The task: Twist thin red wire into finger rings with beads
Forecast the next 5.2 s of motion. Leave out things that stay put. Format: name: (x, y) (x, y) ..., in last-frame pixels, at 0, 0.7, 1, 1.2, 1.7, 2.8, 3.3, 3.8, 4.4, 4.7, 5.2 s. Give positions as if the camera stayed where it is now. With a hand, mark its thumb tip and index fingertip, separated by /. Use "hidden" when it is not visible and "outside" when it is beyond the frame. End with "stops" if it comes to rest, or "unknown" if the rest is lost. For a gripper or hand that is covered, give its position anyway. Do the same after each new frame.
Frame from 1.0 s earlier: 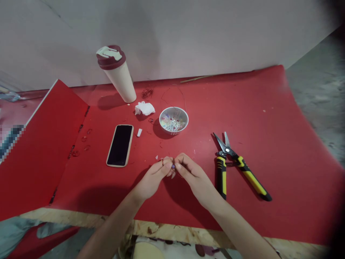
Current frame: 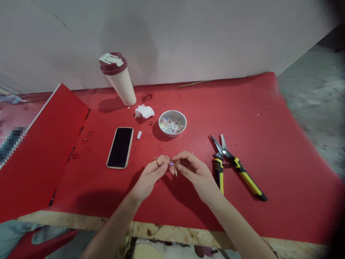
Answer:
red wire ring with purple bead: (171, 164) (173, 164) (172, 166) (172, 169) (171, 169) (172, 165) (172, 165) (173, 169) (175, 166) (176, 170) (175, 170)
left hand: (167, 162)/(171, 174) (168, 163)/(171, 169) (168, 164)/(169, 173) (168, 165)/(168, 176) (169, 168)/(166, 176) (170, 161)/(170, 170) (170, 161)/(170, 173) (170, 161)/(171, 176) (176, 168)/(173, 180) (177, 173)/(174, 184) (171, 171)/(168, 183)
right hand: (176, 163)/(174, 163) (176, 164)/(178, 170) (174, 167)/(176, 171) (174, 169)/(176, 174) (173, 169)/(173, 173) (174, 162)/(176, 173) (174, 161)/(175, 170) (174, 165)/(172, 161) (174, 161)/(169, 158) (176, 167)/(178, 169) (176, 166)/(180, 172)

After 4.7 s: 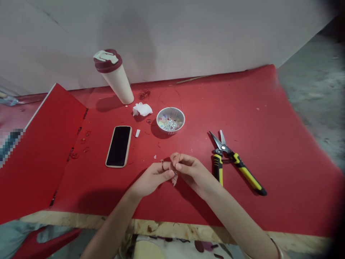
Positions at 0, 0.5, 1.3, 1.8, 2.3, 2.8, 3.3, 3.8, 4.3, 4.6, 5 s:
red wire ring with purple bead: (174, 168) (173, 167) (166, 156) (170, 159) (168, 159) (169, 159) (167, 161) (167, 162) (166, 163) (165, 164) (169, 158)
left hand: (175, 170)/(172, 182) (169, 168)/(166, 180) (162, 153)/(169, 161) (167, 158)/(172, 165) (165, 156)/(168, 168) (166, 156)/(168, 169) (166, 157)/(166, 168) (166, 156)/(164, 170) (163, 156)/(164, 171) (161, 156)/(165, 170) (157, 152)/(158, 160)
right hand: (174, 165)/(176, 167) (174, 163)/(178, 169) (171, 164)/(170, 155) (172, 159)/(172, 157) (170, 160)/(171, 160) (170, 161)/(169, 160) (177, 161)/(170, 165) (174, 161)/(172, 166) (170, 164)/(171, 164) (171, 164)/(172, 167) (175, 162)/(174, 165)

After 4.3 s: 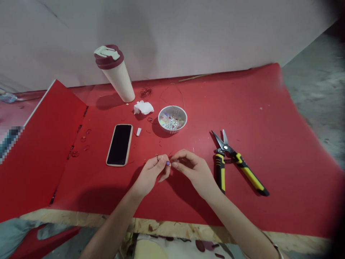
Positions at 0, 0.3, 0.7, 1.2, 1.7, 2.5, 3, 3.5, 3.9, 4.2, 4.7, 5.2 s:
red wire ring with purple bead: (168, 163) (168, 163) (171, 157) (176, 156) (175, 153) (174, 155) (173, 158) (174, 156) (175, 156) (175, 158) (173, 161) (172, 159)
left hand: (166, 156)/(166, 171) (163, 155)/(167, 169) (159, 151)/(160, 159) (181, 171)/(177, 173) (178, 168)/(172, 171) (177, 166)/(174, 169) (168, 161)/(169, 163) (172, 161)/(170, 162) (174, 163)/(173, 159) (177, 167)/(172, 166) (174, 163)/(169, 169) (172, 158)/(171, 161)
right hand: (172, 163)/(174, 163) (174, 163)/(174, 167) (177, 161)/(177, 165) (184, 160)/(179, 161) (178, 157)/(178, 159) (179, 158)/(177, 161) (175, 161)/(176, 165) (179, 160)/(178, 164) (181, 159)/(178, 164) (181, 161)/(178, 168) (180, 163)/(178, 169) (178, 162)/(177, 168)

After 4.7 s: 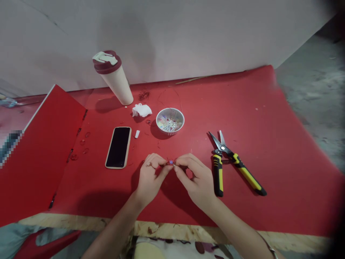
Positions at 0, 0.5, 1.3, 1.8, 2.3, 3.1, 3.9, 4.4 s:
left hand: (171, 164)/(167, 171) (169, 160)/(169, 163) (165, 160)/(166, 163) (158, 156)/(159, 158) (169, 161)/(167, 165) (167, 161)/(165, 172) (167, 158)/(168, 166) (166, 159)/(168, 167)
right hand: (177, 165)/(175, 170) (175, 163)/(174, 169) (170, 164)/(173, 168) (169, 168)/(173, 173) (173, 164)/(173, 171) (172, 162)/(171, 168) (171, 164)/(173, 164) (170, 165)/(171, 166)

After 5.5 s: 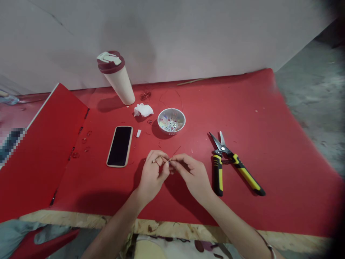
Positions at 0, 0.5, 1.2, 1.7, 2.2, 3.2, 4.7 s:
red wire ring with purple bead: (170, 161) (170, 164) (171, 169) (172, 167) (171, 165) (174, 161) (174, 160)
left hand: (167, 162)/(169, 164) (166, 162)/(168, 166) (170, 164)/(166, 178) (170, 163)/(168, 171) (167, 161)/(167, 177) (169, 159)/(172, 169) (171, 160)/(170, 166)

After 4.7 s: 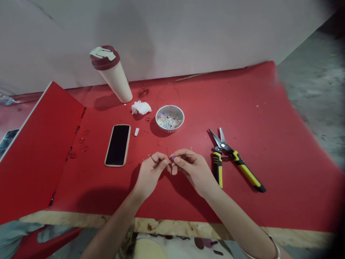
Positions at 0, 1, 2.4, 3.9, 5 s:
red wire ring with purple bead: (172, 158) (172, 166) (172, 163) (168, 158) (169, 159)
right hand: (173, 158)/(173, 158) (173, 165)/(174, 166) (172, 165)/(179, 160) (171, 159)/(168, 157) (171, 159)/(165, 152)

